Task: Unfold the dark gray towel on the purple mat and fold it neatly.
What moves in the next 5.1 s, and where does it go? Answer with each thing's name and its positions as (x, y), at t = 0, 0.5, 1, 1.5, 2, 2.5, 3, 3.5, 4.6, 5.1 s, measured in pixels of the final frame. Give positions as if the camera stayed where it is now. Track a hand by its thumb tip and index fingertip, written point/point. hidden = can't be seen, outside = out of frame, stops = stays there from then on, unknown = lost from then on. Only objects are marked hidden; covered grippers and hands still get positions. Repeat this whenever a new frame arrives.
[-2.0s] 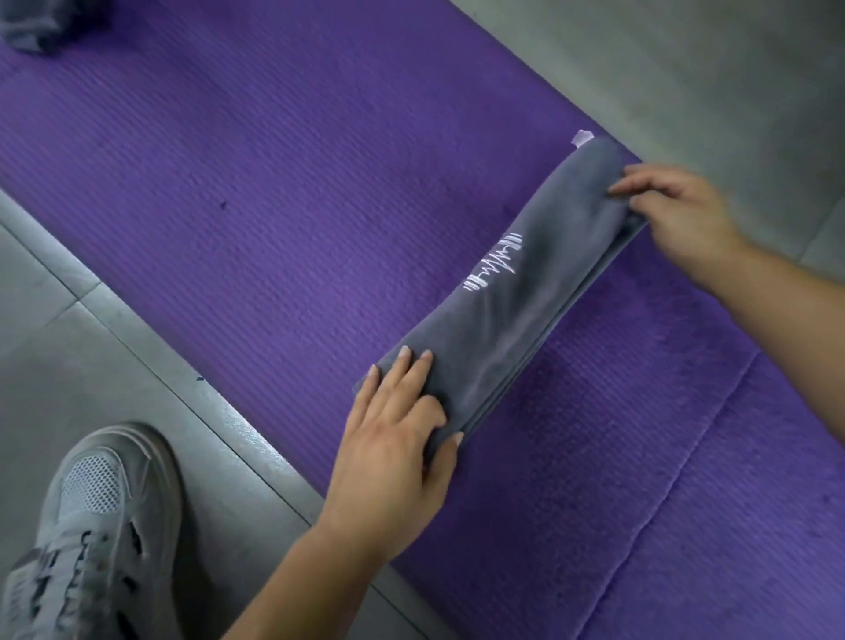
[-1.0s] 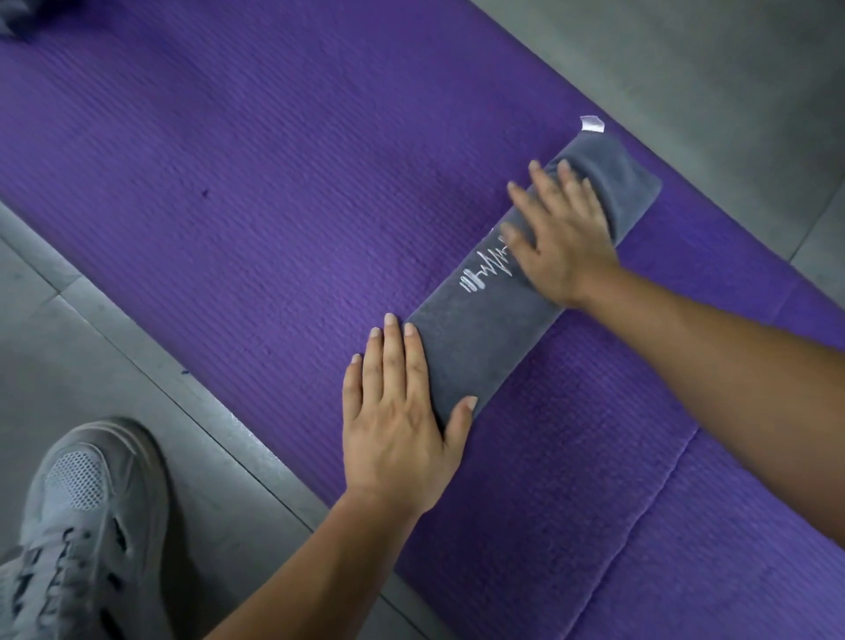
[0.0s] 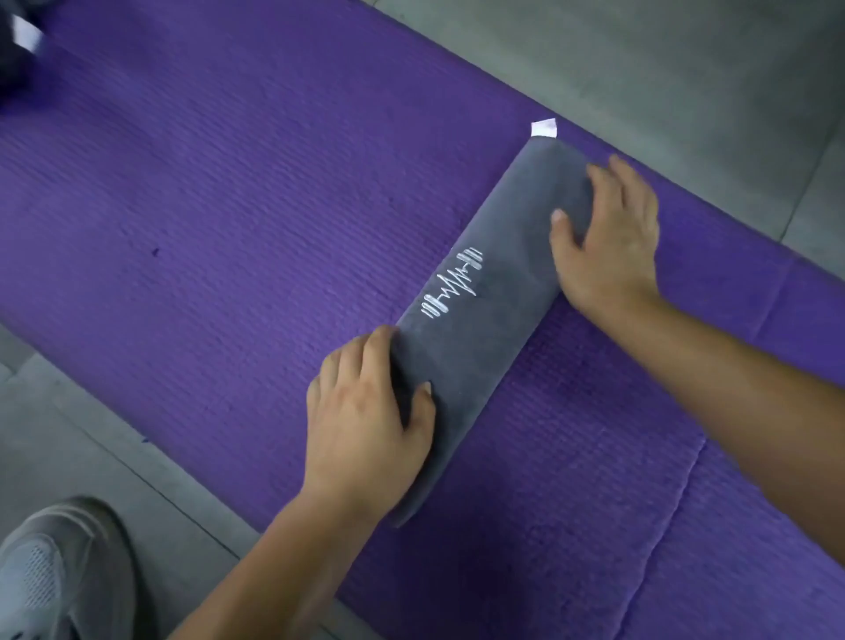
dark gray towel with white logo: (482, 303) (477, 324) (495, 321) (642, 338) (622, 402) (602, 328) (602, 358) (604, 377) (594, 362) (593, 358)
left hand: (426, 389)/(396, 344) (445, 288)/(437, 271) (514, 267)/(503, 276) (601, 377)/(602, 153) (666, 339)/(635, 292) (585, 310)/(547, 323) (590, 356)/(555, 349) (616, 344)/(550, 343) (590, 313)/(554, 236) (615, 283)/(574, 238)
right hand: (558, 216)/(593, 172) (515, 328)/(531, 316) (549, 301)/(529, 307) (655, 420)/(710, 299) (706, 371)/(714, 333) (633, 334)/(629, 328) (615, 367)/(608, 382) (634, 382)/(653, 357) (627, 341)/(680, 285) (674, 282)/(677, 266)

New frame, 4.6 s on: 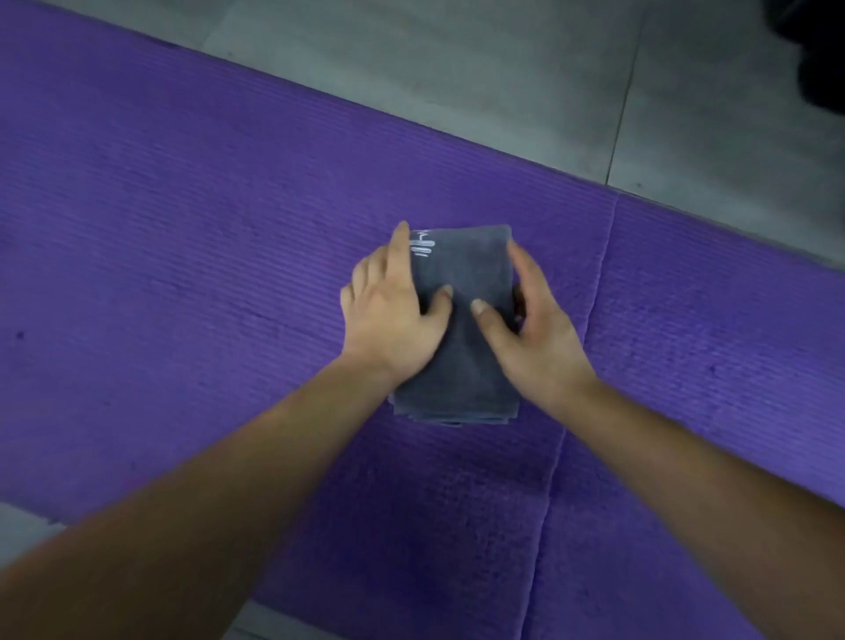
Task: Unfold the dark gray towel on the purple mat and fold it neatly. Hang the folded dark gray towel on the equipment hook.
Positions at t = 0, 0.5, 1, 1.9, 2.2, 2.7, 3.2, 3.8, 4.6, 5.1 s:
left hand: (445, 286)/(400, 226) (452, 255)/(421, 223) (431, 305)/(420, 249) unknown
right hand: (475, 302)/(510, 243) (497, 242)/(512, 226) (470, 309)/(497, 235) unknown

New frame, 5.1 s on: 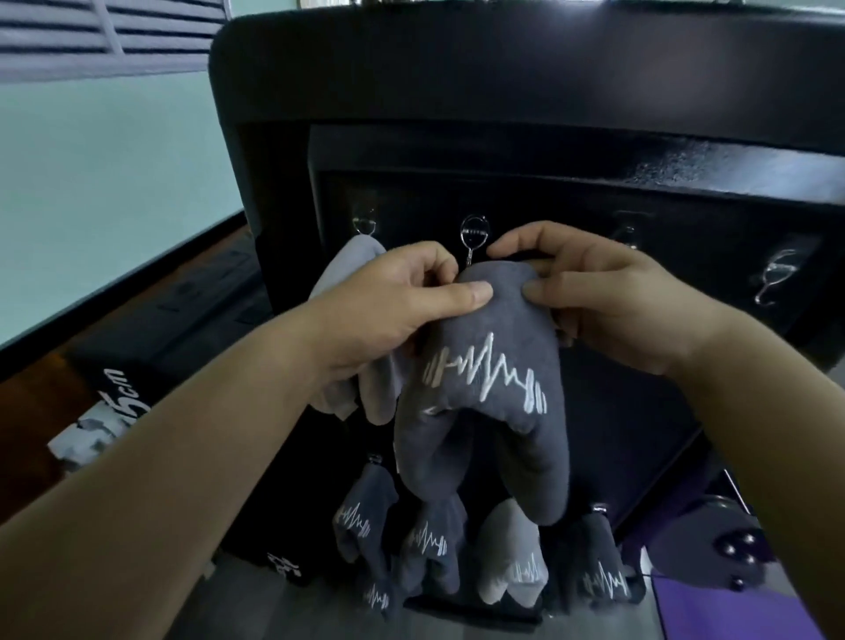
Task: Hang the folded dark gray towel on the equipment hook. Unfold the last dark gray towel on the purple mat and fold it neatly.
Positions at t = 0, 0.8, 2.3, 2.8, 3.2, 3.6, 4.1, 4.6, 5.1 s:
dark gray towel with white logo: (488, 376) (488, 338) (476, 339) (477, 339) (465, 335) (469, 333) hidden hidden hidden
left hand: (491, 293)/(451, 296) (455, 253)/(459, 247) (455, 307)/(472, 306) (457, 363)/(462, 354) (466, 389)/(453, 370) (460, 513)/(433, 473) outside outside unknown
right hand: (530, 293)/(494, 260) (505, 254)/(476, 249) (501, 343)/(498, 297) (513, 403)/(507, 363) (483, 422)/(487, 384) (519, 617)/(527, 572) outside outside unknown

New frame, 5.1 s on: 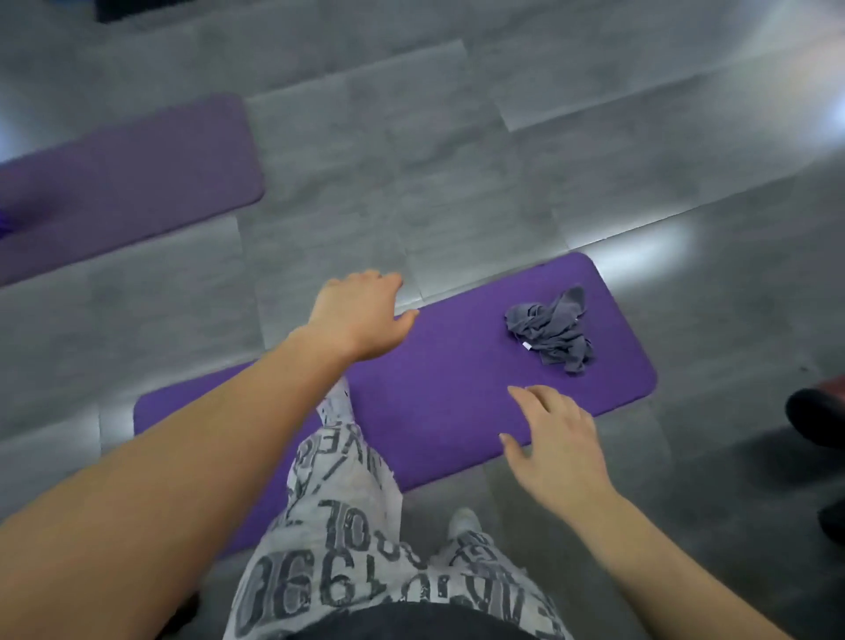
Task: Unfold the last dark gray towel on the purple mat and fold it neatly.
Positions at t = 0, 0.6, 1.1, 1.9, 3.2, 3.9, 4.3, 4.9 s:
dark gray towel with CHARS lettering: (553, 330) (553, 330) (553, 330) (556, 335) (410, 345) (339, 397) (336, 395) (333, 385)
left hand: (414, 309)/(395, 288) (424, 69)/(426, 67) (523, 146)/(529, 148) (570, 311)/(588, 320) (425, 341)/(437, 350) (340, 385)/(349, 396) (369, 420)/(375, 416) (366, 405)/(366, 414)
right hand: (504, 438)/(513, 390) (440, 175)/(467, 167) (481, 214)/(502, 227) (536, 299)/(556, 325) (391, 327)/(400, 346) (318, 388)/(318, 401) (363, 405)/(360, 411) (350, 394)/(353, 398)

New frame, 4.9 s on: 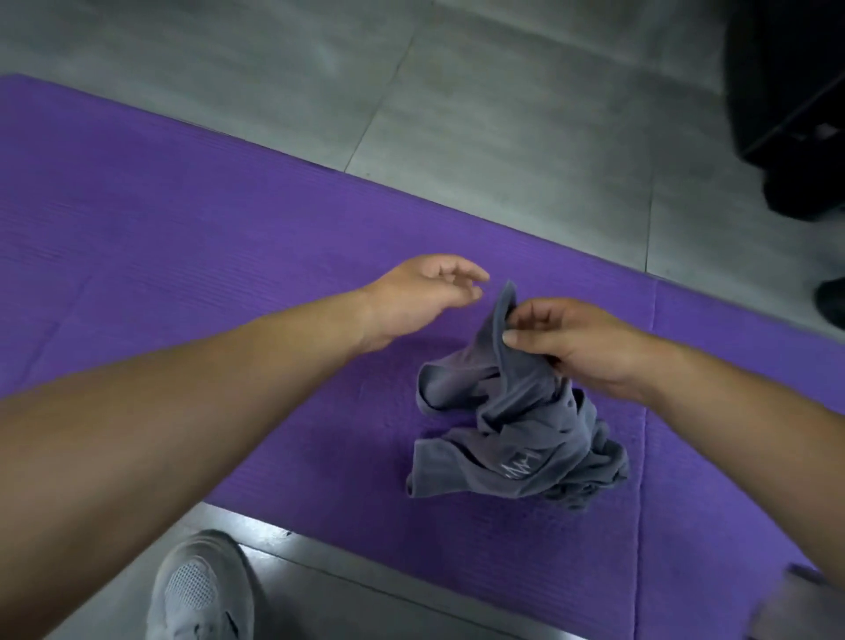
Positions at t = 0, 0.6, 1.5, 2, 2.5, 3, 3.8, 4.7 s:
dark gray towel with CHARS lettering: (518, 425) (492, 401) (514, 349) (525, 377) (427, 383) (387, 386) (284, 341) (318, 350)
left hand: (478, 295)/(488, 282) (479, 284)/(464, 286) (484, 338)/(472, 331) (399, 377)/(383, 382) (289, 411)/(279, 394) (196, 419)/(196, 417) (76, 343)/(48, 332) (367, 315)/(377, 307)
right hand: (501, 343)/(498, 334) (474, 317)/(481, 312) (598, 217)/(593, 232) (659, 175)/(653, 176) (493, 194)/(481, 196) (417, 201)/(413, 202) (199, 220)/(209, 201) (386, 308)/(381, 309)

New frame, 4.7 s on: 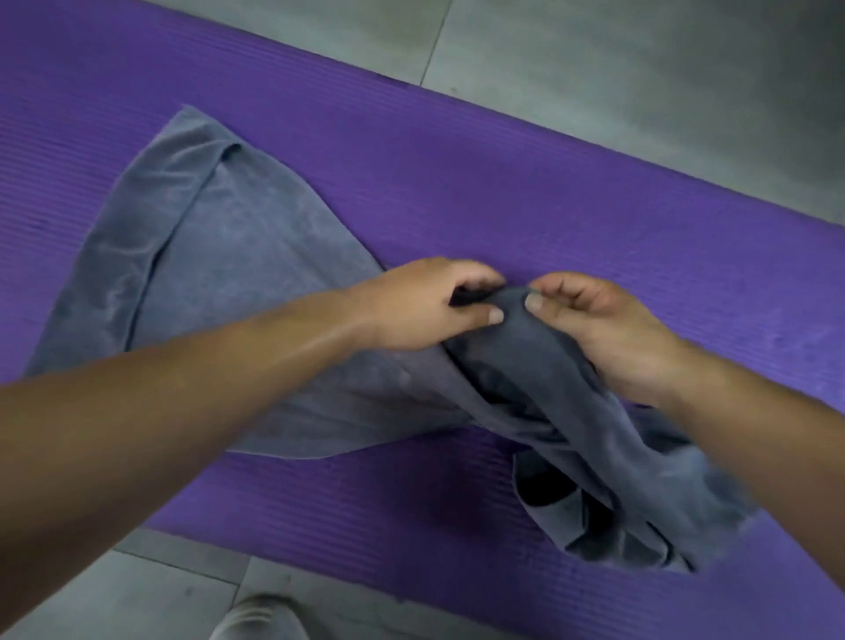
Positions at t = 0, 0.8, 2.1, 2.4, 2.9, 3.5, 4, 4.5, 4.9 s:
dark gray towel with CHARS lettering: (436, 369) (569, 388) (749, 448) (732, 441) (717, 430) (715, 420) (637, 380) (644, 386) (672, 364)
left hand: (497, 311)/(502, 296) (617, 304)/(630, 256) outside outside outside outside (803, 428)/(765, 364) (791, 426)/(761, 358) (802, 408)/(785, 337)
right hand: (527, 301)/(521, 303) (804, 347)/(805, 349) outside outside outside outside outside outside/(838, 511) outside

